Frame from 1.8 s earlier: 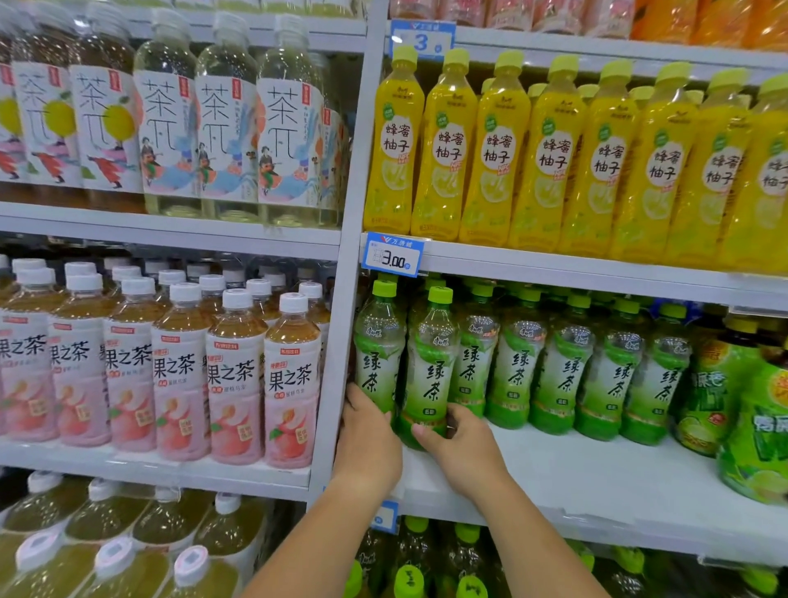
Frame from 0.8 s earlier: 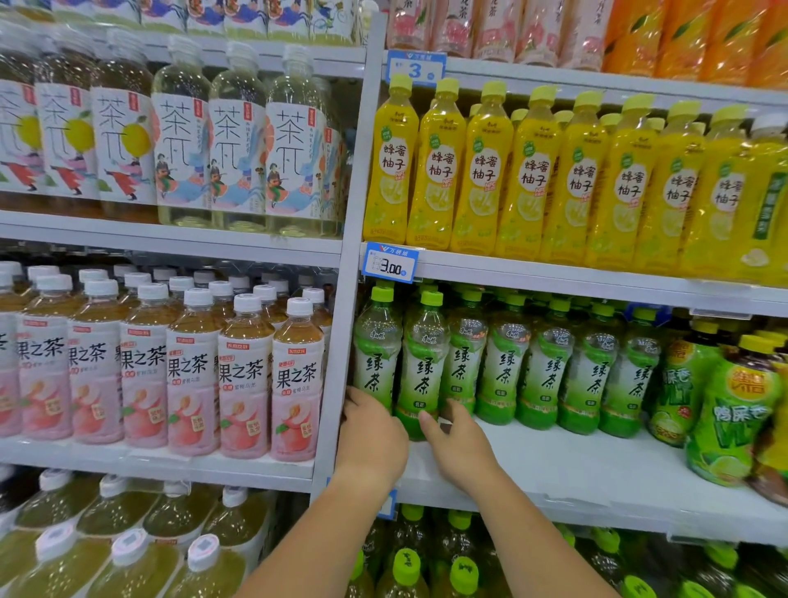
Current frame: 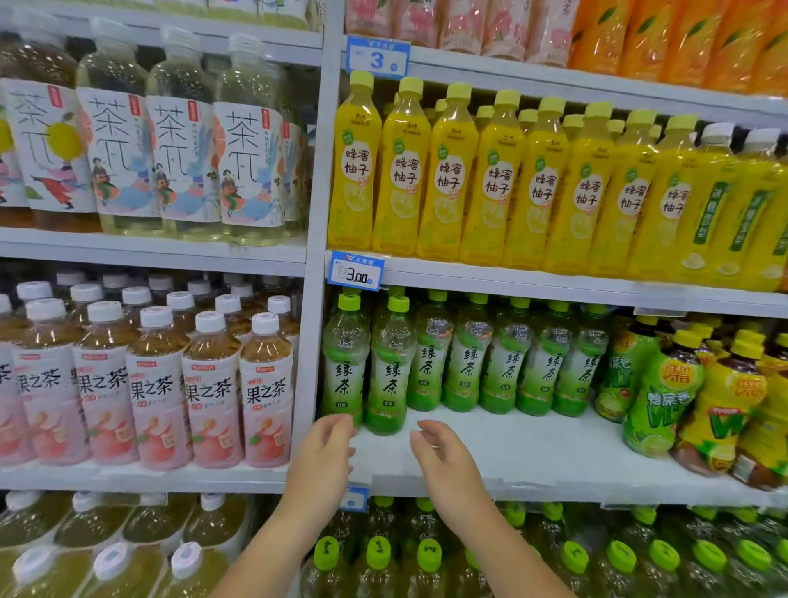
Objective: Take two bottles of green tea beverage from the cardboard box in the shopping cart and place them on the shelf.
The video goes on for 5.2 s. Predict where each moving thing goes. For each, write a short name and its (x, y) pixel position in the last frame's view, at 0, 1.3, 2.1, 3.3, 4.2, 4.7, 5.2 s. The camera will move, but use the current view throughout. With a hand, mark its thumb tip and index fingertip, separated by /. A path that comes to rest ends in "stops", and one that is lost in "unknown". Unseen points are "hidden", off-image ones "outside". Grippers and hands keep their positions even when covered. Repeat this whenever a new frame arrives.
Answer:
green tea bottle: hidden hidden outside outside outside outside (501, 429)
green tea bottle: hidden outside outside outside outside outside (696, 486)
left hand: (345, 413)/(354, 412) outside outside outside outside outside (564, 475)/(524, 450)
right hand: (412, 431)/(414, 421) outside outside outside outside outside (697, 533)/(671, 467)

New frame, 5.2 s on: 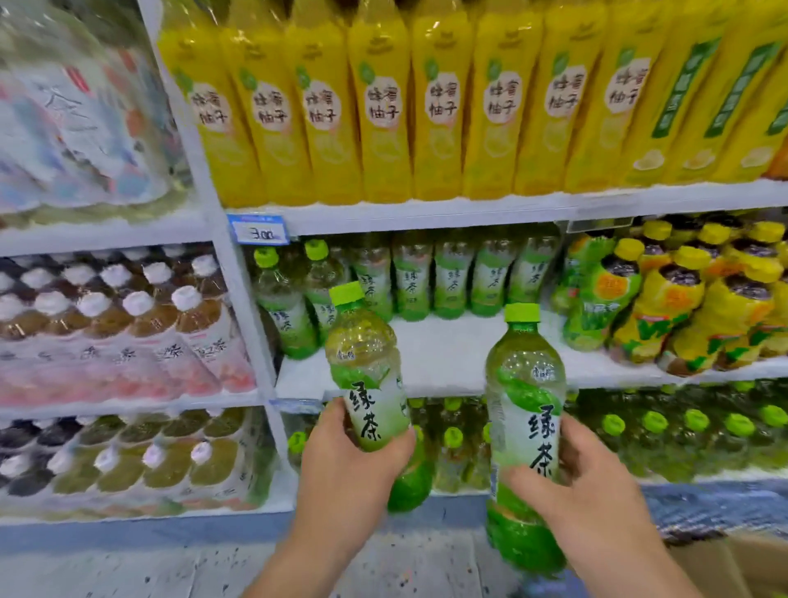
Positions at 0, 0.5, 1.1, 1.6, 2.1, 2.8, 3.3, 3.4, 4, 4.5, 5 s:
green tea bottle: (374, 395) (357, 326) (372, 313) (371, 312) (373, 300) stops
green tea bottle: (526, 438) (423, 339) (428, 312) (426, 320) (418, 300) (415, 291) (413, 298) (414, 297) (412, 300) (414, 293) (414, 293)
left hand: (414, 434)/(389, 412) (380, 353)/(362, 333) (394, 333)/(371, 313) (387, 350)/(355, 319) (388, 338)/(355, 318) (382, 334)/(354, 313) (381, 335)/(353, 315) (380, 335)/(352, 315) (377, 338)/(355, 320) (376, 373)/(369, 361) (434, 457)/(406, 426)
right hand: (497, 483)/(510, 423) (413, 370)/(416, 335) (414, 336)/(425, 307) (415, 350)/(423, 328) (406, 334)/(424, 307) (407, 327)/(431, 299) (403, 329)/(421, 311) (403, 330)/(426, 306) (414, 331)/(431, 311) (418, 384)/(427, 369) (530, 527)/(542, 496)

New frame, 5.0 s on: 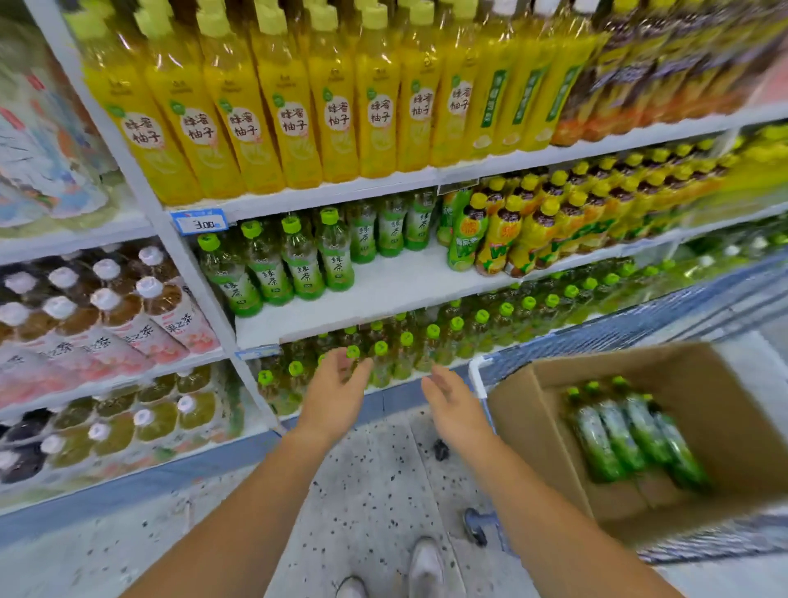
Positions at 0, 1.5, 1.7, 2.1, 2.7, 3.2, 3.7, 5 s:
green tea bottle: (593, 435) (593, 435) (593, 435) (591, 433) (583, 442) (595, 435) (602, 407) (371, 284)
green tea bottle: (618, 428) (618, 428) (618, 428) (615, 425) (614, 430) (645, 433) (665, 415) (415, 290)
left hand: (367, 355)/(347, 344) (635, 446)/(605, 441) (611, 444)/(590, 445) (598, 441)/(594, 443) (599, 444)/(571, 441) (614, 438)/(592, 436) (618, 411)/(599, 402) (389, 295)/(369, 278)
right hand: (423, 376)/(430, 363) (689, 434)/(678, 430) (660, 432)/(654, 431) (621, 428)/(627, 436) (607, 445)/(617, 443) (643, 454)/(629, 444) (660, 433)/(641, 415) (401, 307)/(409, 296)

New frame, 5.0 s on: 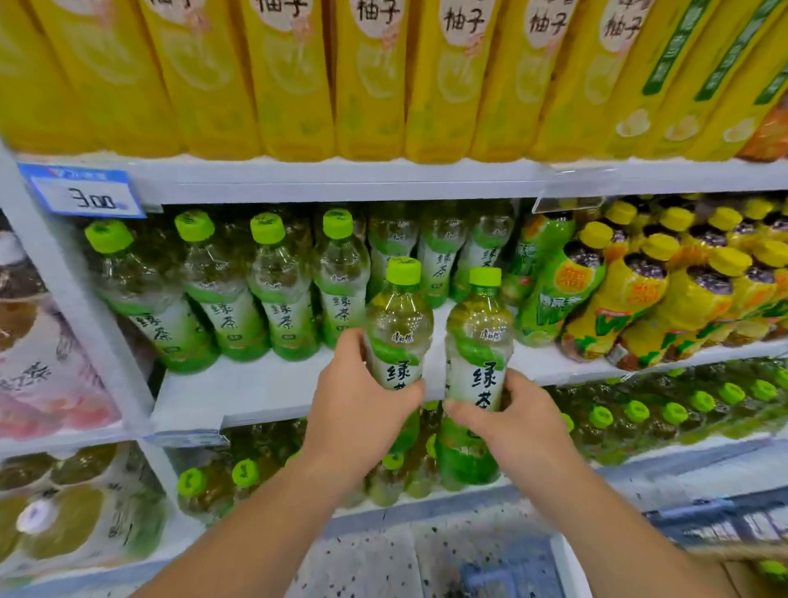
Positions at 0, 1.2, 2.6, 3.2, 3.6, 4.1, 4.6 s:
green tea bottle: (396, 355) (402, 296) (395, 273) (395, 274) (397, 275) (398, 286) (398, 286)
green tea bottle: (475, 376) (469, 304) (448, 270) (448, 272) (450, 275) stops
left hand: (428, 381)/(393, 342) (409, 349)/(389, 324) (399, 328)/(376, 321) (399, 327)/(374, 321) (404, 335)/(378, 322) (405, 347)/(397, 375) (521, 486)/(489, 498)
right hand: (446, 406)/(461, 386) (438, 363)/(459, 326) (423, 329)/(436, 307) (427, 331)/(433, 303) (431, 332)/(439, 301) (474, 352)/(475, 356) (649, 563)/(618, 535)

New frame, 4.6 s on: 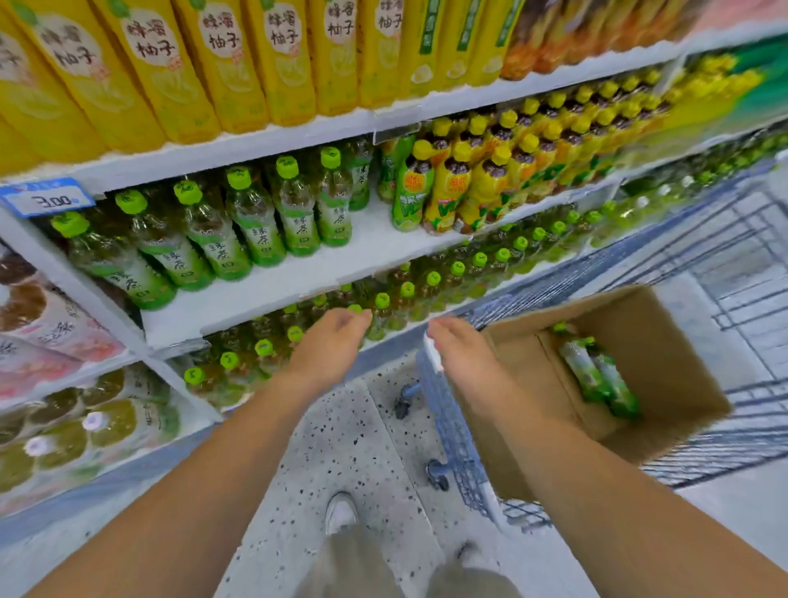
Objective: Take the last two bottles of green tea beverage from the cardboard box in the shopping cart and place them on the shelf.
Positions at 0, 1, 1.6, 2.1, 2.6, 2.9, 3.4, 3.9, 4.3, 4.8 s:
green tea bottle: (581, 364) (581, 364) (581, 364) (580, 359) (574, 366) (568, 373) (590, 368) (620, 362) (600, 388) (508, 457)
green tea bottle: (612, 380) (612, 380) (612, 380) (610, 373) (602, 381) (604, 379) (644, 364) (706, 357) (712, 356) (612, 388)
left hand: (368, 304)/(363, 317) (656, 386)/(653, 403) (617, 359)/(598, 361) (592, 361)/(570, 361) (585, 373)/(570, 365) (578, 379)/(573, 379) (614, 372)/(580, 369) (656, 375)/(599, 356) (633, 404)/(580, 383) (563, 476)/(487, 453)
right hand: (430, 321)/(429, 318) (737, 406)/(711, 403) (657, 367)/(651, 370) (623, 386)/(622, 382) (596, 390)/(600, 385) (597, 387)/(595, 382) (637, 376)/(637, 368) (691, 373)/(694, 361) (695, 384)/(707, 356) (599, 437)/(617, 391)

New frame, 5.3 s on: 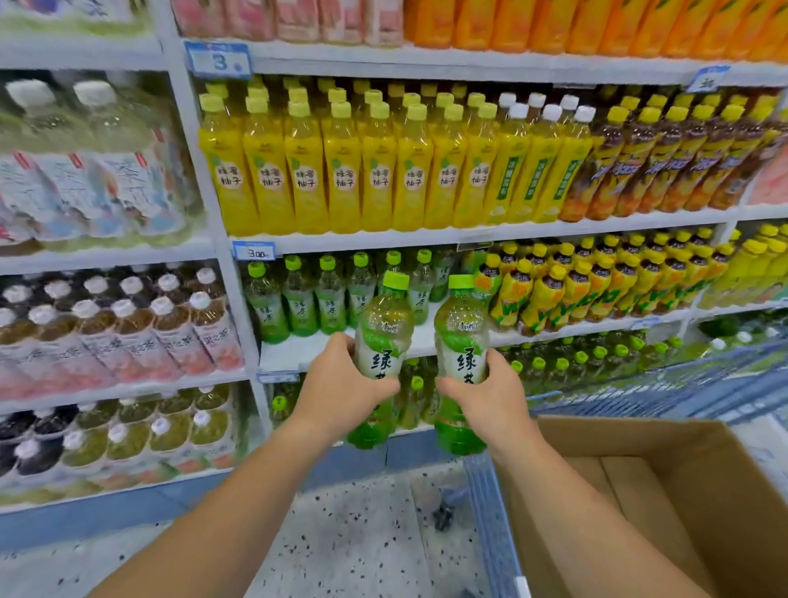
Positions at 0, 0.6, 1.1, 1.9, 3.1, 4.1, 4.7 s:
green tea bottle: (380, 360) (393, 330) (383, 311) (383, 309) (383, 308) (279, 327) (270, 323)
green tea bottle: (462, 365) (453, 340) (446, 311) (447, 298) (444, 294) (426, 312) (426, 312)
left hand: (400, 379)/(370, 353) (402, 343)/(383, 325) (390, 325)/(370, 300) (392, 331)/(377, 309) (391, 339)/(382, 322) (291, 351)/(282, 335) (281, 352)/(259, 332)
right hand: (438, 378)/(455, 361) (435, 339)/(452, 330) (432, 311)/(453, 297) (433, 318)/(454, 304) (438, 312)/(447, 309) (279, 342)/(279, 326) (269, 339)/(276, 326)

